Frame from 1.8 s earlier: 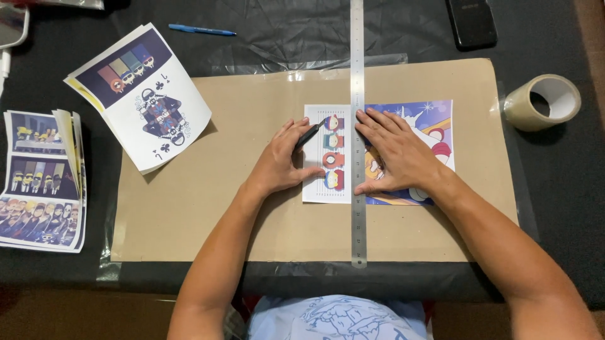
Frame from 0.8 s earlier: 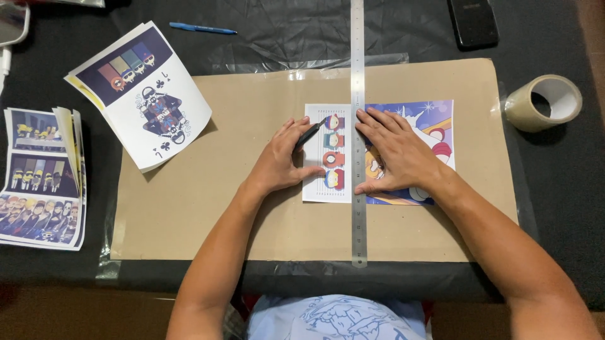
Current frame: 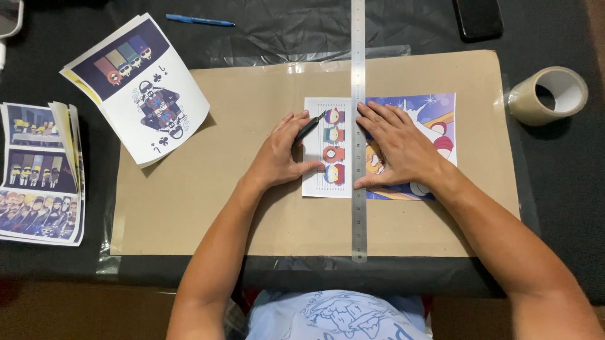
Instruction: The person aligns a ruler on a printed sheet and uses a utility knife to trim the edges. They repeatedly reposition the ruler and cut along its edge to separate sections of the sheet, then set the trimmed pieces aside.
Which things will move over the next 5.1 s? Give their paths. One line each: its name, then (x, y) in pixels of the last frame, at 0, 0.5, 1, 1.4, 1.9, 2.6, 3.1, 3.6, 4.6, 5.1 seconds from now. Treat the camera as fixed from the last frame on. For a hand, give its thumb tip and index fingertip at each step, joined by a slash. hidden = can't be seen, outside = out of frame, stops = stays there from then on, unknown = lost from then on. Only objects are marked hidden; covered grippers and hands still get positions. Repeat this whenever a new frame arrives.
black and red utility knife: (308, 127) (308, 127) (308, 128) (308, 127) (307, 127) (339, 104) (344, 106) (349, 106) (350, 140) (348, 202)
left hand: (326, 170)/(303, 145) (326, 170)/(303, 146) (325, 171)/(303, 145) (326, 171)/(303, 146) (317, 143)/(307, 134) (336, 115)/(331, 105) (340, 121)/(339, 108) (350, 129)/(345, 110) (366, 172)/(346, 146) (350, 237)/(346, 207)

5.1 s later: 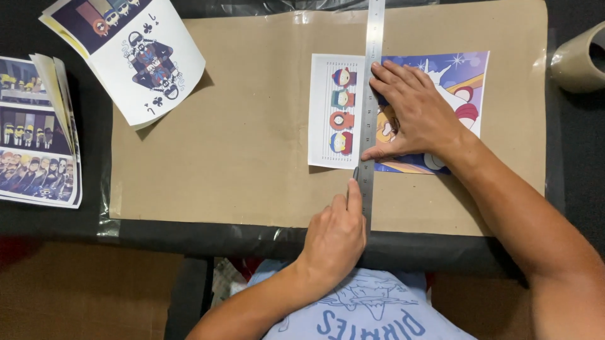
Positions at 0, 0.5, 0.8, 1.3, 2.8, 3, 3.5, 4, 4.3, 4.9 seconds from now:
long steel ruler: (371, 99) (371, 101) (371, 98) (373, 94) (370, 94) (370, 94) (379, 100) (391, 97) stops
black and red utility knife: (355, 176) (353, 195) (299, 131) (301, 50) (256, 55) (256, 56) (307, 38) (360, 83) (356, 90) (353, 85)
South Park print strip: (337, 111) (337, 111) (337, 111) (340, 112) (310, 109) (310, 111) (306, 123) (304, 124) (309, 119) (308, 118)
Sailor Moon printed sheet: (429, 113) (429, 113) (429, 113) (429, 113) (465, 111) (473, 121) stops
left hand: (355, 212)/(353, 181) (352, 234)/(350, 200) (301, 145)/(295, 141) (322, 86)/(306, 80) (294, 83)/(270, 82) (295, 88)/(270, 86) (299, 93)/(294, 73) (362, 129)/(348, 92) (365, 142)/(349, 102) (360, 139)/(345, 101)
right hand: (367, 162)/(371, 76) (367, 162)/(371, 77) (365, 163)/(371, 81) (364, 164)/(372, 83) (395, 161)/(409, 75) (361, 191)/(363, 130) (357, 174)/(384, 131) (387, 171)/(395, 127) (393, 175)/(404, 138) (399, 176)/(410, 149)

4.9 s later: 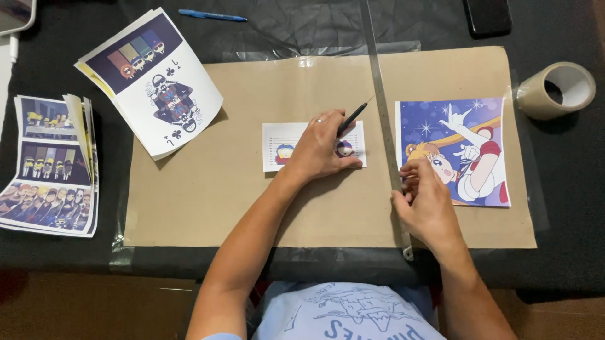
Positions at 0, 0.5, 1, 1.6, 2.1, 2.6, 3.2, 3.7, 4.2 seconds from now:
long steel ruler: (386, 127) (367, 129) stops
black and red utility knife: (352, 118) (350, 120) (336, 110) (327, 114) stops
left hand: (360, 164)/(345, 132) (359, 166)/(344, 135) (352, 155)/(332, 130) (345, 156)/(327, 131) (344, 158)/(324, 134) (345, 158)/(324, 135) (346, 159)/(326, 134) (346, 157)/(330, 133) (347, 156)/(331, 130)
right hand: (398, 196)/(405, 171) (371, 199)/(378, 167) (369, 198)/(369, 140) (370, 200)/(365, 138) (373, 198)/(369, 135) stops

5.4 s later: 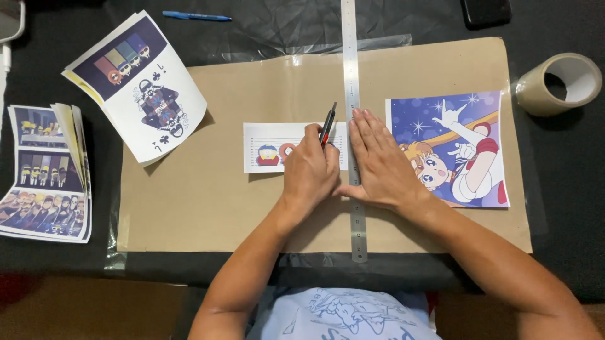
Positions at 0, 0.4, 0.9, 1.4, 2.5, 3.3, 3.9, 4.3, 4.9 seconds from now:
black and red utility knife: (328, 125) (336, 132) (339, 132) (341, 132) (306, 113) (307, 114) (307, 115) (307, 114) (337, 133)
left hand: (324, 145)/(320, 131) (330, 156)/(326, 136) (334, 157)/(331, 136) (337, 158)/(332, 136) (325, 138)/(308, 130) (327, 140)/(306, 134) (327, 139)/(309, 131) (324, 132)/(310, 129) (332, 153)/(329, 143)
right hand: (330, 193)/(349, 123) (341, 185)/(348, 121) (345, 187)/(347, 124) (349, 177)/(347, 124) stops

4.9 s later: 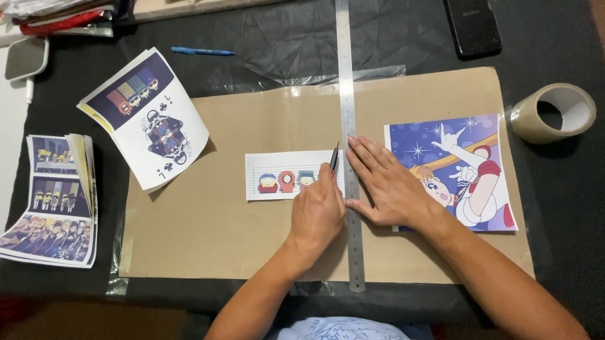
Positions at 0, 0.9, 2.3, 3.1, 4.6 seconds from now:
black and red utility knife: (334, 161) (338, 160) (315, 215) (205, 176) (258, 122)
South Park print strip: (295, 175) (295, 175) (295, 175) (279, 162) (305, 181)
thin white paper offcut: hidden hidden hidden (348, 178) (362, 32)
left hand: (328, 181)/(327, 170) (338, 187)/(329, 167) (308, 237)/(307, 214) (241, 175)/(224, 186) (294, 146)/(267, 136)
right hand: (345, 205)/(345, 151) (350, 205)/(344, 151) (350, 196)/(344, 152) (350, 196)/(348, 181) (359, 236)/(366, 198)

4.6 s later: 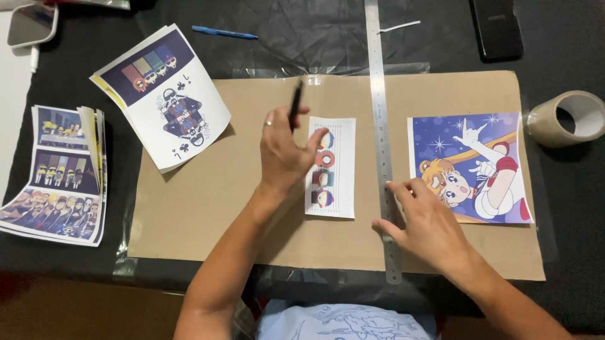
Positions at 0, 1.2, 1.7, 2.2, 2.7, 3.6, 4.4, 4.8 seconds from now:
long steel ruler: (382, 142) (372, 143) stops
black and red utility knife: (296, 104) (356, 131) (359, 133) (350, 125) stops
South Park print strip: (331, 167) (341, 163) stops
left hand: (328, 130)/(304, 118) (356, 206)/(356, 129) (357, 208)/(361, 129) (355, 204)/(349, 122) (347, 199)/(339, 123) stops
right hand: (381, 223)/(389, 187) (372, 224)/(379, 195) (366, 222)/(378, 174) (367, 230)/(366, 159) stops

